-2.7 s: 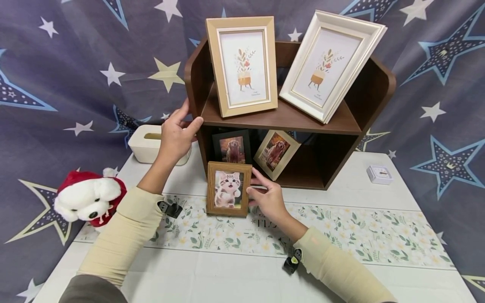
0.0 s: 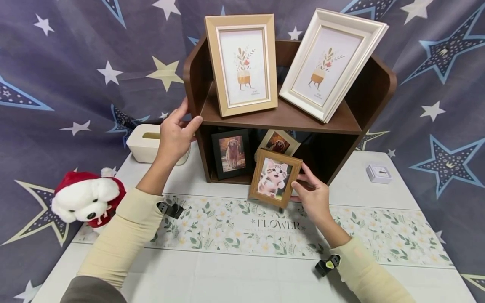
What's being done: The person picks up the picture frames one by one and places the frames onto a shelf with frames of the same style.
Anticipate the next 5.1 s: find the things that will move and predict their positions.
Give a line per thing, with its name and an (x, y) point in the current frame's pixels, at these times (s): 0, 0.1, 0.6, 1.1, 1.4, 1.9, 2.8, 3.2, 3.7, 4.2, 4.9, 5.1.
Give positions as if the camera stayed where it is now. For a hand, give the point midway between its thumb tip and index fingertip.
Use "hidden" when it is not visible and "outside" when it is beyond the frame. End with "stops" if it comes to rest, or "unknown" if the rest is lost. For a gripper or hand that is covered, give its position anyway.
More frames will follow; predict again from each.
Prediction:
small brown wooden frame with kitten photo: (274, 178) (276, 179) (285, 180) (296, 178) (301, 178) (311, 177) (313, 169) (311, 166) (309, 163) (306, 159) (304, 156) (303, 156)
right hand: (292, 172) (294, 173) (303, 174) (314, 174) (321, 175) (329, 176) (328, 172) (325, 170) (321, 166) (318, 163) (316, 159) (315, 158)

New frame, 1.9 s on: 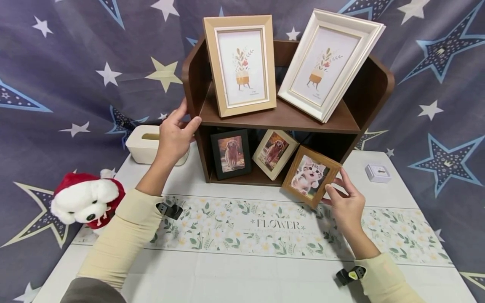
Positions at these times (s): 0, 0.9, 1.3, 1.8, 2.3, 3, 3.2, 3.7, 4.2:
small brown wooden frame with kitten photo: (310, 177) (312, 169) (310, 166) (308, 163) (305, 159) (303, 156) stops
right hand: (328, 176) (327, 171) (324, 170) (320, 166) (317, 163) (315, 158) stops

